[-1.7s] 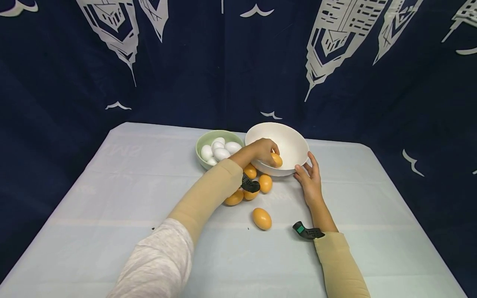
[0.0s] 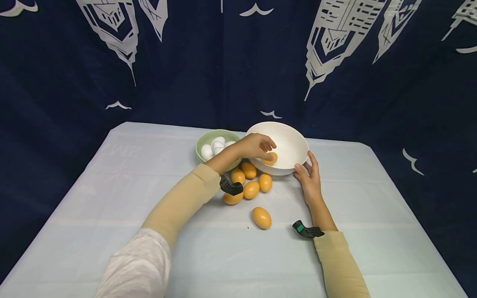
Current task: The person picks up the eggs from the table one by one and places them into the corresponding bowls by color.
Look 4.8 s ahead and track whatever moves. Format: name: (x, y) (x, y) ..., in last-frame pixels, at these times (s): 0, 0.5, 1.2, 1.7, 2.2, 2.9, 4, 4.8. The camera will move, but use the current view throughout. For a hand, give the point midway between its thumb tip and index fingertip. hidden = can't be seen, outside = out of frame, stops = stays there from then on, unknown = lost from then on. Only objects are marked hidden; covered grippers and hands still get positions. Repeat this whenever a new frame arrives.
brown egg: (233, 197) (233, 197) (233, 197) (233, 197) (233, 196) (234, 198) (232, 194) (247, 173)
left hand: (279, 154) (270, 161) (254, 180) (247, 189) (243, 195) (242, 197) (241, 194) (255, 174)

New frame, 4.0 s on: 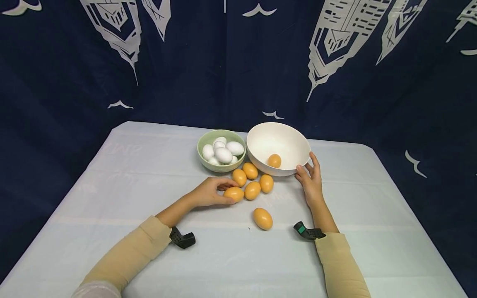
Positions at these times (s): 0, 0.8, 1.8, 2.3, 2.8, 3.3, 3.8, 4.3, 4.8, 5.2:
brown egg: (233, 195) (249, 174) (275, 156) (281, 160) (281, 163) (281, 162) (278, 162) stops
left hand: (242, 194) (257, 174) (283, 155) (289, 159) (289, 162) (289, 162) (285, 162) (284, 164) (284, 164) (286, 160)

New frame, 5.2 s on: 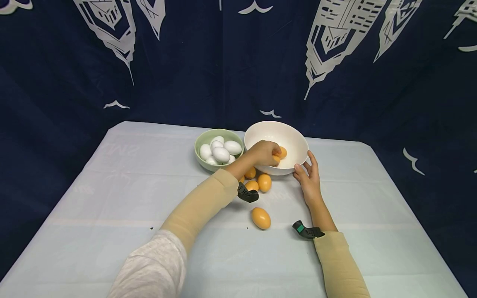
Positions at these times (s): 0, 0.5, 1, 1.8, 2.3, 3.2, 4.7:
left hand: (284, 159) (285, 157) (285, 164) (284, 189) (280, 209) (273, 223) (267, 226)

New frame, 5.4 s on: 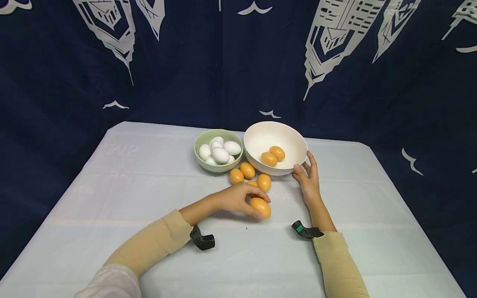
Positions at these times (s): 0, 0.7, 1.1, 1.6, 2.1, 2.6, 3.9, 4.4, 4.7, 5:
brown egg: (260, 208) (264, 184) (268, 176) (275, 165) (280, 158) (283, 161) (280, 163) stops
left hand: (271, 209) (275, 185) (279, 176) (287, 164) (292, 156) (294, 160) (288, 164) (286, 164) (287, 163) (289, 161)

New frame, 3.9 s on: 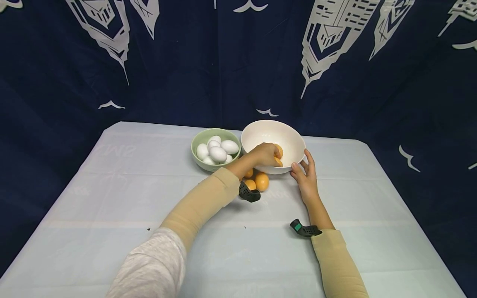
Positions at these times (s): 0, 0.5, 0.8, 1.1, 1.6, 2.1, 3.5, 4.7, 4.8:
left hand: (285, 162) (284, 163) (285, 161) (286, 159) (289, 157) (288, 158) (261, 175) (260, 188) (260, 189)

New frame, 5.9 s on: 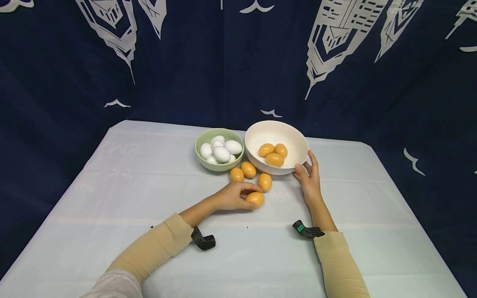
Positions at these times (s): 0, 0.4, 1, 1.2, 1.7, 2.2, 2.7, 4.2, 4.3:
brown egg: (255, 199) (255, 200) (254, 199) (255, 198) (256, 186) (258, 175) (265, 166) (275, 159) (276, 159)
left hand: (265, 199) (264, 199) (265, 199) (265, 197) (265, 186) (268, 174) (274, 166) (285, 159) (285, 159)

